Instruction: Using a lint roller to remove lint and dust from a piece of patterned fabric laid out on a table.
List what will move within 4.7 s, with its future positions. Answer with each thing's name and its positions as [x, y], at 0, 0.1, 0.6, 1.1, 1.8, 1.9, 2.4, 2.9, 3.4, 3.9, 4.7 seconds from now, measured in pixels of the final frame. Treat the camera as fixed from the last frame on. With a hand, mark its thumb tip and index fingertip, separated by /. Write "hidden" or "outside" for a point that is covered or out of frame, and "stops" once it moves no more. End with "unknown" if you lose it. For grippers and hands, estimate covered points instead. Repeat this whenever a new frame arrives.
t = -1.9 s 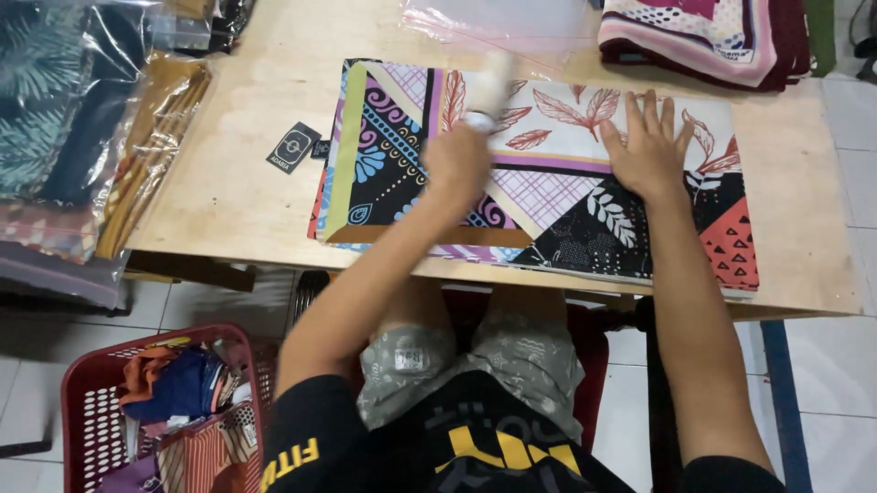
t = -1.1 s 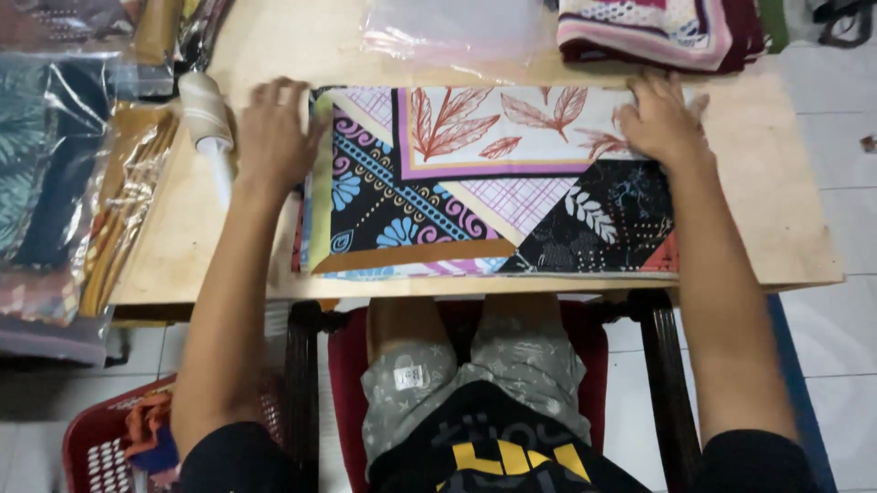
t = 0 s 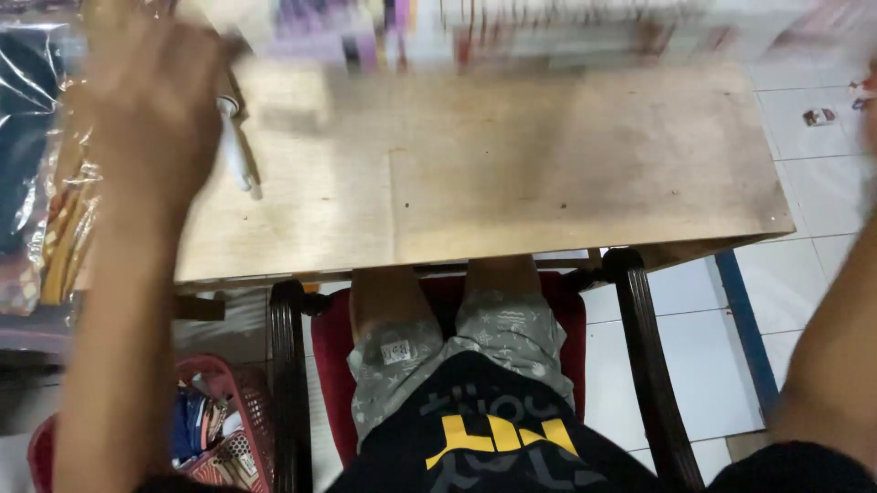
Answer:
lint roller with white handle: [227, 110] [227, 110] [227, 110] [227, 110] [227, 110] [227, 110] [227, 110] [185, 111] [460, 105] [509, 105] [530, 132]
folded multicolored patterned fabric: [528, 25] [517, 91] [500, 169] [486, 165] stops
right hand: [823, 113]/[815, 92] [795, 148]/[779, 131] [722, 231]/[700, 221] [584, 200]/[593, 156] [623, 179]/[674, 143] [583, 168]/[622, 117] [574, 114]/[593, 78] [634, 106]/[655, 70] [530, 131]/[506, 111] [523, 130]/[538, 138] [554, 172]/[576, 168]

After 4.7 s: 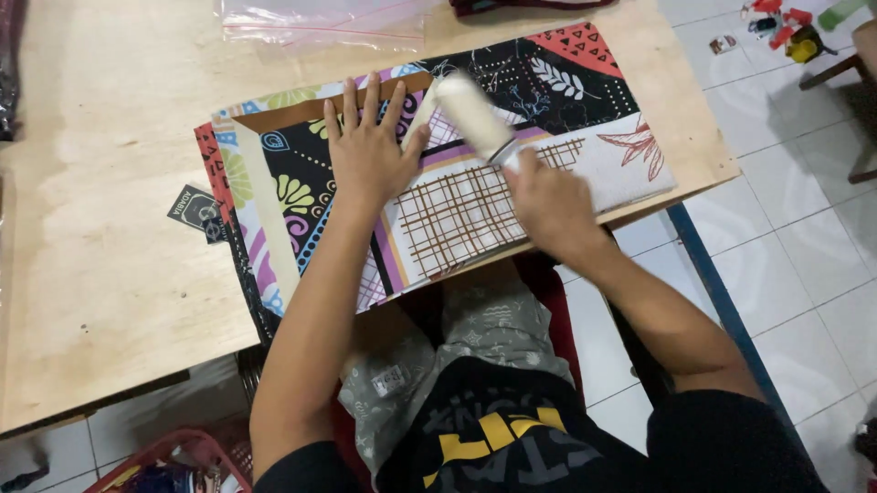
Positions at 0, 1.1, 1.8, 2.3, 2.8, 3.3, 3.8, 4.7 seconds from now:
lint roller with white handle: [495, 141] [683, 143] [635, 202] [722, 193] [681, 192] [583, 200] [563, 175] [654, 80]
right hand: [515, 164]/[534, 154] [679, 173]/[697, 183] [643, 244]/[662, 252] [715, 223]/[734, 241] [680, 231]/[704, 245] [597, 234]/[618, 240] [585, 205]/[602, 214] [649, 106]/[662, 129]

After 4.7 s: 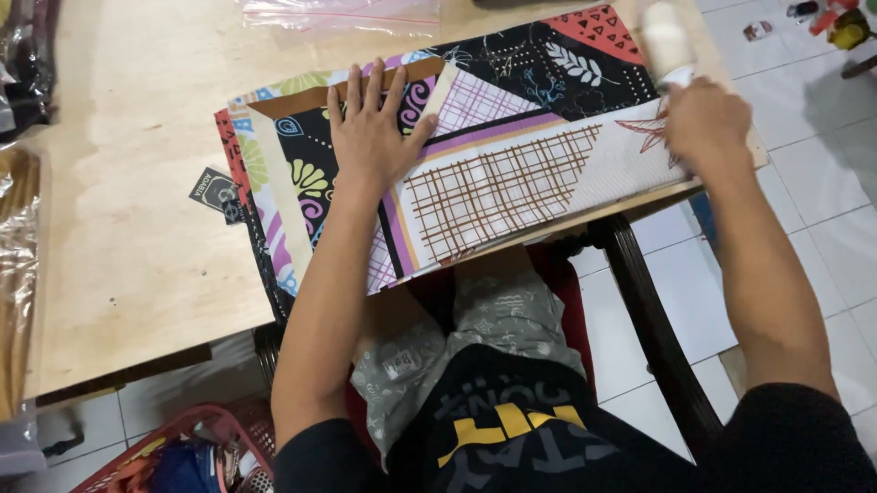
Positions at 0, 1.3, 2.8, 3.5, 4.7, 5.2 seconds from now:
lint roller with white handle: [673, 63] [454, 98] [285, 172] [320, 217] [460, 241] [257, 321]
left hand: [434, 115]/[402, 67] [496, 117]/[492, 151] [308, 203]/[305, 217] [341, 252]/[337, 273] [460, 273]/[447, 296] [299, 346]/[307, 379]
right hand: [667, 91]/[681, 115] [501, 143]/[487, 163] [468, 74]/[467, 33] stops

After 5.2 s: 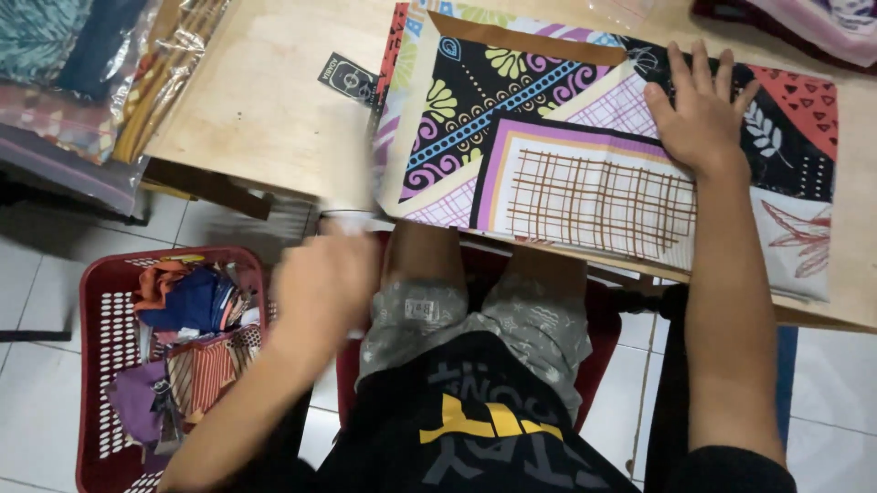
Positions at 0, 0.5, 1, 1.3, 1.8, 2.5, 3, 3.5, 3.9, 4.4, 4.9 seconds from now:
lint roller with white handle: [348, 194] [416, 176] [521, 165] [389, 128] [401, 37] [366, 84] [333, 142] [372, 190] [532, 176] [341, 179] [661, 113]
left hand: [369, 236]/[359, 267] [420, 226]/[412, 242] [507, 197]/[485, 218] [393, 163]/[381, 185] [406, 62]/[391, 86] [370, 115]/[358, 139] [346, 173]/[328, 201] [372, 219]/[347, 237] [522, 222]/[497, 242] [354, 221]/[345, 244] [640, 149]/[628, 165]
right hand: [650, 85]/[673, 45] [653, 85]/[674, 47] [654, 84]/[675, 45] [655, 85]/[676, 45] [658, 84]/[679, 46] [655, 87]/[676, 47] [656, 85]/[676, 47] [656, 86]/[677, 47] [658, 87]/[680, 47] [657, 90]/[677, 49] [667, 109]/[678, 60]

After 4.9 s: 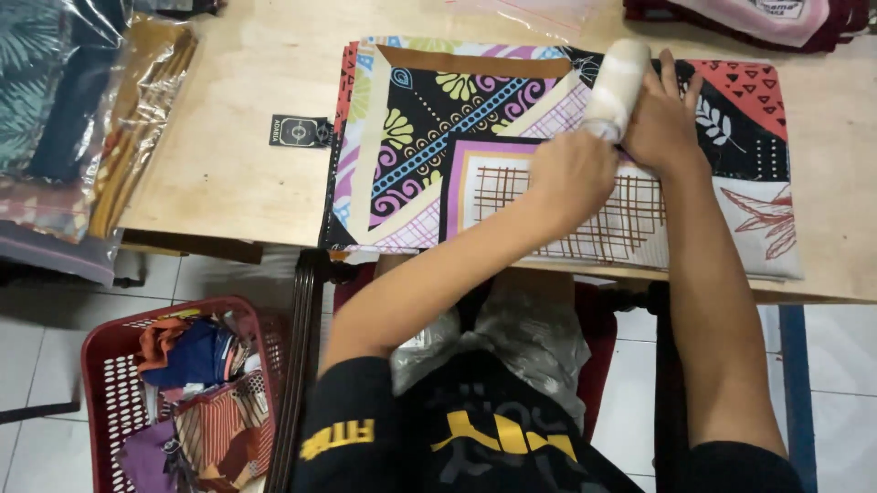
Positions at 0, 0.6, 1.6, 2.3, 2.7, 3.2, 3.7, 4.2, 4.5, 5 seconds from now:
lint roller with white handle: [606, 115] [301, 35] [420, 35] [460, 20] [485, 14] [532, 30] [601, 65] [652, 65] [685, 54] [747, 83]
left hand: [592, 152]/[585, 168] [332, 60]/[320, 69] [517, 152]/[491, 158] [518, 148]/[483, 163] [516, 146]/[482, 160] [510, 141]/[476, 158] [510, 140]/[471, 158] stops
right hand: [612, 110]/[616, 62] [596, 93]/[613, 52] [445, 48]/[452, 41] [492, 37]/[491, 14] [522, 34]/[521, 19] [569, 44]/[562, 35] [637, 64]/[623, 51] [693, 71]/[683, 58] [723, 64]/[712, 44] [783, 96]/[781, 68]

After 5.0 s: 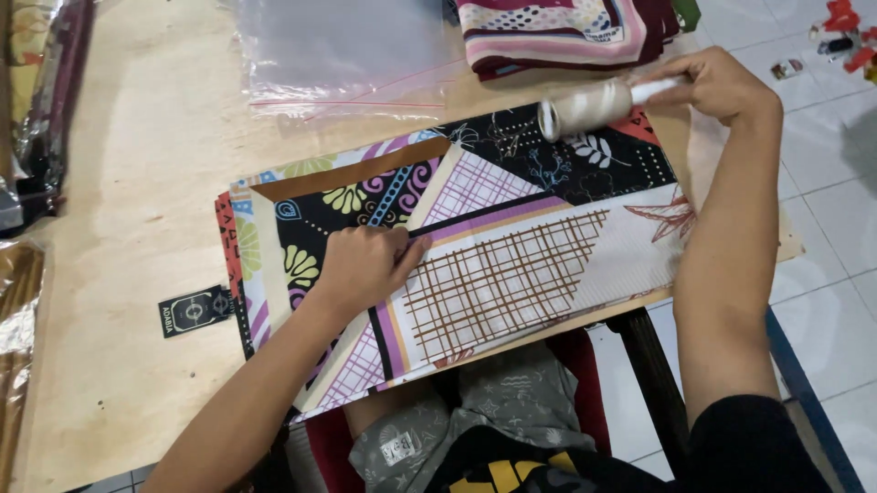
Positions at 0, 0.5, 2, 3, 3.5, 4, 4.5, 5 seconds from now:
lint roller with white handle: [615, 100] [633, 68] [661, 121] [663, 124] [660, 123] [658, 123] [714, 106] [677, 122]
left hand: [425, 240]/[389, 267] [424, 239]/[387, 266] [366, 198]/[342, 220] [357, 193]/[337, 216] stops
right hand: [650, 103]/[637, 80] [662, 89]/[661, 62] [678, 155]/[701, 164] [675, 160]/[694, 165] [673, 161]/[692, 161] [672, 159]/[690, 165] [710, 158]/[724, 164] [675, 157]/[699, 163]

